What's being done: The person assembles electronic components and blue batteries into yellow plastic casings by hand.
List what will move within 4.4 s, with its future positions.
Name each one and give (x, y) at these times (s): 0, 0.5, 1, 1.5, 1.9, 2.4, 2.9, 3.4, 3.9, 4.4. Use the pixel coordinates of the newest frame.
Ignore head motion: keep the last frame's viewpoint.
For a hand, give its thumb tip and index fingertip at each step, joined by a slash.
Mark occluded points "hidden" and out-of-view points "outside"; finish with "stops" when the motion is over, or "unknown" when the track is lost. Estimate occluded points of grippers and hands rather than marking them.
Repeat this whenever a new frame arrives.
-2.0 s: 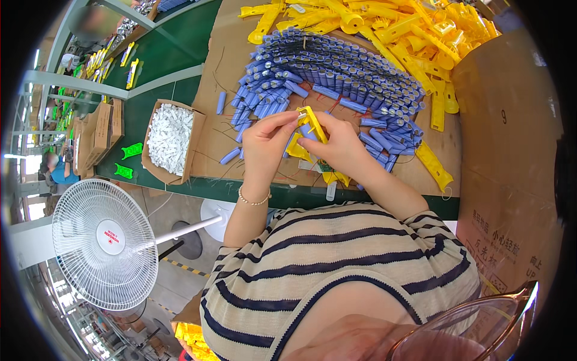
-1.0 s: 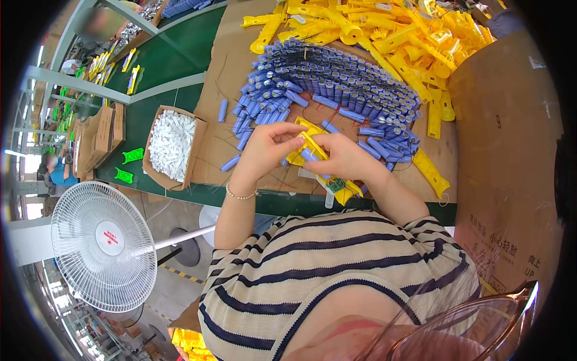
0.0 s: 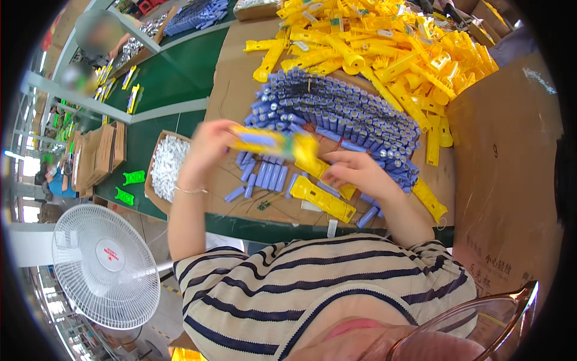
yellow plastic casing with circuit board: (273, 143) (179, 88) (167, 96) stops
yellow plastic casing with circuit board: hidden (329, 20) (333, 21) (277, 85) (225, 162) (217, 151) (282, 164) (311, 180) (324, 191) (322, 176)
left hand: (234, 136)/(242, 130) (178, 97)/(179, 97) (196, 147)/(188, 133) (266, 155)/(244, 130) (230, 182)/(221, 130) (219, 175)/(217, 138) (279, 176)/(288, 155) (302, 194)/(307, 168) (313, 204)/(323, 185) (314, 188)/(312, 163)
right hand: (331, 168)/(323, 161) (377, 77)/(372, 83) (336, 21)/(341, 26) (296, 65)/(285, 64) (306, 185)/(305, 174) (311, 213)/(299, 197) (344, 229)/(333, 228) (330, 190)/(328, 199) (329, 193)/(324, 175) (322, 173)/(319, 142)

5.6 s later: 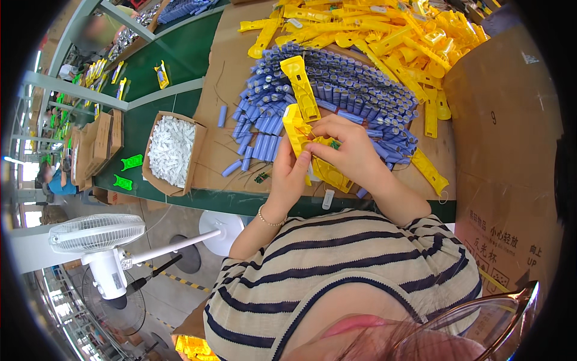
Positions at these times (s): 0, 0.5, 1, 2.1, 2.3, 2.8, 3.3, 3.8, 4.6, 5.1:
yellow plastic casing with circuit board: (298, 135) (294, 132) (289, 135) (303, 134) (304, 134) (303, 134) (311, 147) (328, 141) (335, 151) (332, 151)
blue cylindrical battery: hidden (327, 107) (327, 107) (316, 144) (315, 139) (312, 140) (310, 134) (331, 139) (336, 144) (331, 145)
small white plastic switch: hidden hidden hidden hidden hidden hidden hidden hidden (181, 133) (202, 121)
left hand: (307, 150)/(303, 127) (286, 142)/(296, 126) (297, 148)/(284, 122) (310, 153)/(299, 122) (316, 157)/(300, 123) (313, 157)/(300, 121) (314, 149)/(313, 127) (281, 160)/(281, 151) (186, 135)/(183, 134) (196, 126)/(193, 122)
right hand: (312, 149)/(315, 134) (310, 151)/(311, 148) (306, 165)/(306, 158) (314, 140)/(314, 131) (313, 136)/(316, 128) (308, 138)/(314, 133) (304, 135)/(303, 129) (328, 133)/(323, 119) (329, 140)/(324, 125) (324, 142)/(318, 123)

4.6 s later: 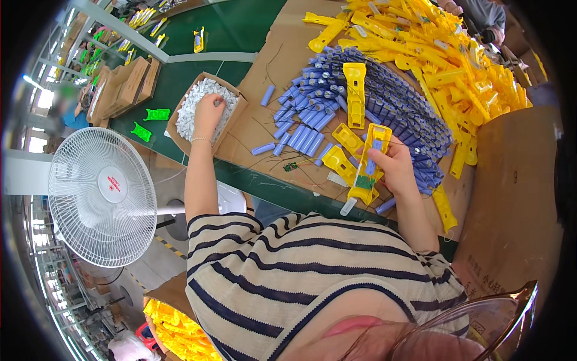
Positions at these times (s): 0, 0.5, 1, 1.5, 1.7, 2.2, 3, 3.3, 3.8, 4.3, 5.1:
yellow plastic casing with circuit board: (371, 162) (371, 161) (374, 160) (372, 167) (373, 173) (261, 39) (243, 28) stops
yellow plastic casing with circuit board: hidden hidden hidden hidden hidden hidden (449, 48) (436, 64) (395, 110) (360, 83) (366, 115)
blue cylindrical battery: (373, 156) (372, 156) (370, 159) (367, 165) (369, 170) (252, 40) (240, 30) stops
small white plastic switch: (219, 99) (254, 92) (351, 132) (359, 136) (359, 138) hidden hidden hidden hidden hidden hidden
left hand: (223, 103)/(220, 101) (246, 95)/(245, 91) (333, 134)/(340, 126) (345, 136)/(346, 124) (352, 139)/(354, 127) (233, 53)/(236, 53) (237, 41)/(227, 30) (330, 95)/(338, 89) (377, 125)/(401, 118) (373, 135)/(383, 89) (350, 132)/(360, 115)
right hand: (370, 151)/(368, 135) (367, 151)/(365, 131) (355, 162)/(357, 134) (350, 167)/(354, 142) (355, 167)/(354, 147) (409, 170)/(401, 152) (456, 58)/(464, 52) (455, 80)/(452, 66) (409, 141)/(404, 135) (391, 153)/(395, 119) (405, 158)/(394, 165)

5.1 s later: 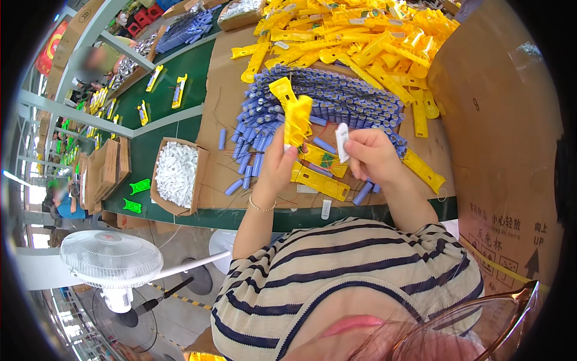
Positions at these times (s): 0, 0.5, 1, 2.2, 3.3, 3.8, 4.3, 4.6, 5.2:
yellow plastic casing with circuit board: (298, 123) (326, 145) (329, 152) (306, 145) (282, 151) (277, 160) (305, 143) stops
blue cylindrical battery: hidden hidden hidden hidden (316, 119) (320, 127) (321, 153) (318, 155) (316, 148)
left hand: (291, 144)/(296, 125) (316, 165)/(317, 139) (319, 173)/(327, 158) (314, 166)/(313, 146) (289, 162)/(282, 145) (282, 167)/(278, 152) (311, 162)/(306, 139) (314, 163)/(312, 142) (319, 166)/(311, 142)
right hand: (347, 145)/(340, 156) (342, 145)/(341, 146) (335, 142)/(330, 125) (317, 156)/(318, 124) (305, 170)/(303, 166) (327, 132)/(329, 131) (322, 166)/(322, 164) (320, 164)/(327, 165) (319, 159)/(324, 161)

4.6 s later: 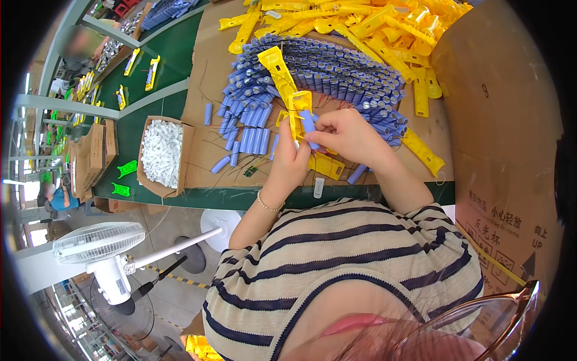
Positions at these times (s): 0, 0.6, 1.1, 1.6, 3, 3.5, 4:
yellow plastic casing with circuit board: (300, 120) (295, 122) (296, 120) (298, 120) (280, 116) (280, 113) (284, 108)
blue cylindrical battery: (310, 130) (308, 123) (307, 122) (308, 122) (325, 123) (326, 131) (321, 137)
left hand: (306, 139)/(303, 116) (310, 142)/(302, 116) (313, 143)/(301, 113) (315, 144)/(302, 113) (294, 135)/(274, 107) (292, 134)/(275, 106) (293, 127)/(282, 102)
right hand: (312, 140)/(320, 141) (310, 135)/(317, 137) (309, 137)/(316, 138) (308, 134)/(315, 136) (300, 136)/(304, 140) (299, 139)/(298, 139) (302, 139)/(303, 135)

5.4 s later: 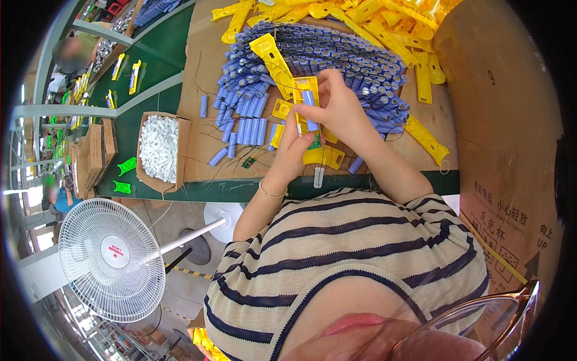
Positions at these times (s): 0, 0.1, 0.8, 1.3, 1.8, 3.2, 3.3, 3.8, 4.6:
yellow plastic casing with circuit board: (308, 117) (311, 122) (308, 123) (302, 125) (297, 113) (302, 126) (296, 127) (304, 125) (302, 116)
blue cylindrical battery: (310, 110) (311, 111) (306, 111) (300, 116) (297, 107) (298, 118) (292, 120) (301, 119) (297, 117)
small white plastic switch: hidden hidden hidden hidden hidden (164, 116) (213, 105) (244, 98) (278, 98)
left hand: (311, 133)/(311, 110) (305, 126)/(313, 110) (310, 122)/(314, 107) (296, 123)/(305, 118) (302, 130)/(295, 101) (164, 128)/(164, 121) (201, 119)/(204, 109) (231, 107)/(237, 100) (272, 106)/(268, 101)
right hand: (305, 103)/(316, 82) (299, 102)/(308, 86) (297, 110)/(297, 87) (294, 108)/(286, 96) (292, 97)/(285, 83) (295, 123)/(288, 107) (289, 126)/(282, 109) (298, 123)/(293, 107) (295, 128)/(295, 103)

